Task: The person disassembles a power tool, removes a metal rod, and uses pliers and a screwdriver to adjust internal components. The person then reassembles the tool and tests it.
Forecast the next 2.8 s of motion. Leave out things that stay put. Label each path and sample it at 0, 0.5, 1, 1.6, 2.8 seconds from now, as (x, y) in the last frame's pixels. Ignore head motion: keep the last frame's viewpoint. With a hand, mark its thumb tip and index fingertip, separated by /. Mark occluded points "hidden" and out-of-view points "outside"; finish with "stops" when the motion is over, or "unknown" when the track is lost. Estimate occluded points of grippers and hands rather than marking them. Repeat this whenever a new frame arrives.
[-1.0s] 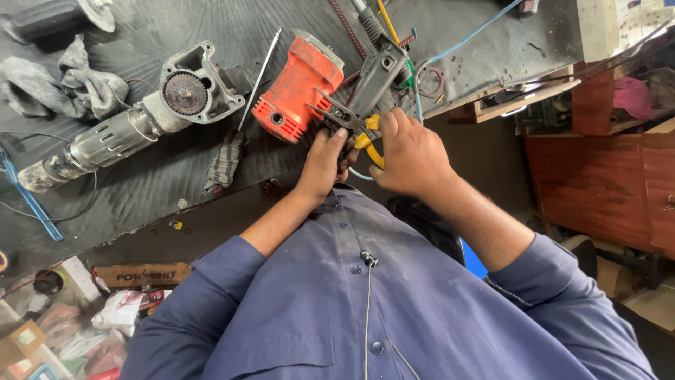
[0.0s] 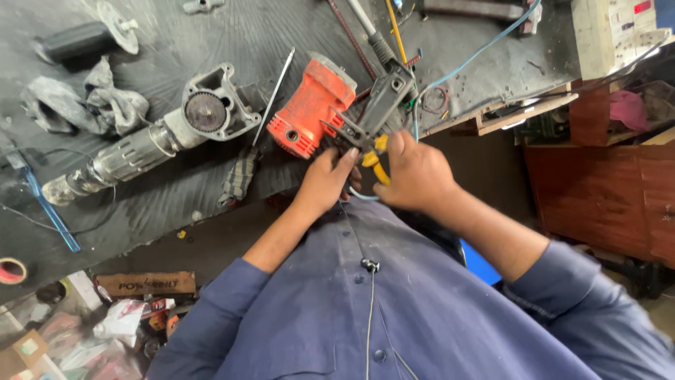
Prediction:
yellow-handled pliers: (369, 150) (361, 148) (364, 144) (358, 139) (276, 94)
left hand: (354, 151)/(354, 161) (349, 157)/(343, 167) (341, 165)/(337, 166) (353, 170)/(327, 173) (300, 103)/(270, 76)
right hand: (376, 185)/(394, 145) (359, 182)/(385, 135) (368, 182)/(391, 127) (371, 179)/(394, 138) (336, 104)/(326, 74)

